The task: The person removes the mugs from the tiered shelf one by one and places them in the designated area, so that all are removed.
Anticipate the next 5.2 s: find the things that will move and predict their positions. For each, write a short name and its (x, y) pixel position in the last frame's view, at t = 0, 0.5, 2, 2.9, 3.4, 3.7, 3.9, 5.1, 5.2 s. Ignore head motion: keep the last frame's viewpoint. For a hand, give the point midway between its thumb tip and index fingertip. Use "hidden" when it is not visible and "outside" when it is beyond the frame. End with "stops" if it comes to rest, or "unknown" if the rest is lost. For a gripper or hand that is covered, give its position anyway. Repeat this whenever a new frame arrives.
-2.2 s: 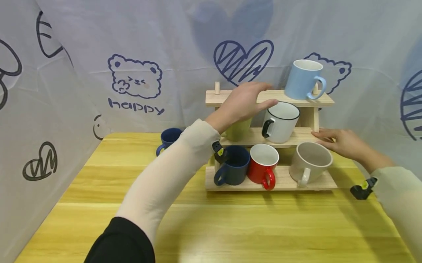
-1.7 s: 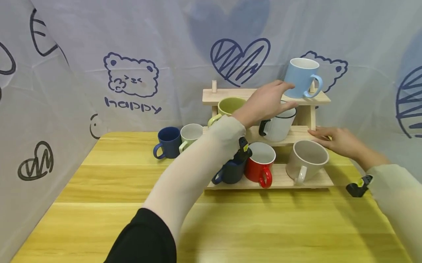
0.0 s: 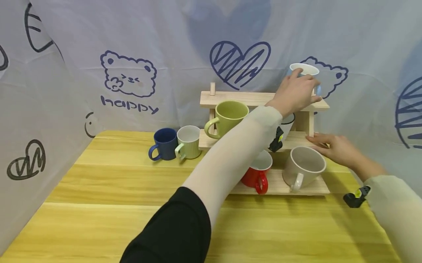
light blue mug: (303, 80) (302, 82) (293, 82) (288, 84) (286, 79) (284, 77) (282, 76) (232, 83) (225, 84)
left hand: (314, 92) (312, 93) (285, 91) (274, 88) (271, 86) (267, 84) (265, 83) (210, 89) (204, 90)

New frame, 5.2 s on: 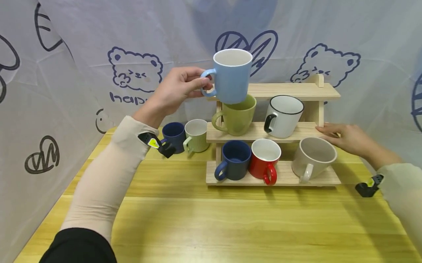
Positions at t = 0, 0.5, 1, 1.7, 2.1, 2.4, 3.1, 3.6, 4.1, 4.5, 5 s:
light blue mug: (231, 76) (202, 81) (177, 91) (153, 109) (146, 113) (143, 118) (144, 127) (149, 134) (151, 138) stops
left hand: (210, 83) (183, 90) (163, 100) (142, 116) (136, 121) (133, 126) (136, 134) (141, 139) (142, 142) (143, 144) (145, 146)

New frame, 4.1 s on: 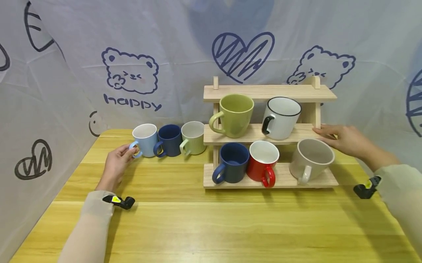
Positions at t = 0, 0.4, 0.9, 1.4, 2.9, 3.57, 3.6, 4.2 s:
left hand: (137, 145) (138, 147) (141, 148) (139, 146) (184, 130) (204, 124) (205, 124) (216, 120)

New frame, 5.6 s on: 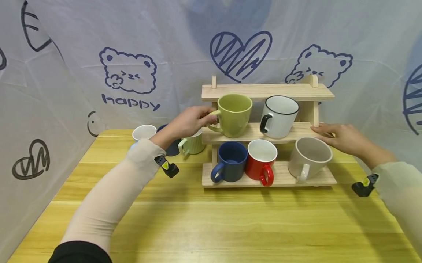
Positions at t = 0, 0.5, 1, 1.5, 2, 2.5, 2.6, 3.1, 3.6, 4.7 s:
olive green mug: (233, 115) (229, 117) (228, 118) (225, 118) (215, 116) (200, 112) (194, 111) (172, 109) (152, 110) (118, 115)
left hand: (216, 119) (210, 120) (209, 121) (206, 120) (195, 117) (181, 115) (176, 115) (156, 116) (136, 117) (106, 124)

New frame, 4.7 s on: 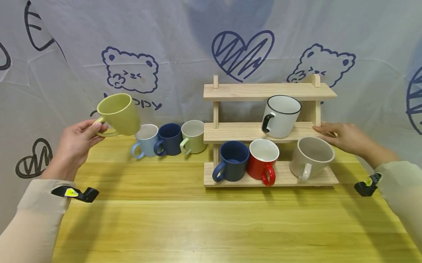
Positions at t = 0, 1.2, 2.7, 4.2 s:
olive green mug: (120, 115) (113, 129) (121, 139) (121, 139)
left hand: (108, 123) (103, 136) (113, 145) (112, 141)

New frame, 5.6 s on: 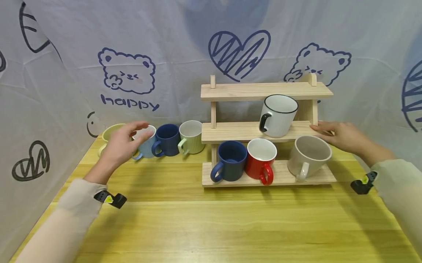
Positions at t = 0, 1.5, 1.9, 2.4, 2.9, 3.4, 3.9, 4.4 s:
left hand: (153, 128) (234, 124) (248, 120) (258, 119) (263, 121) (260, 120) (258, 117) (258, 118)

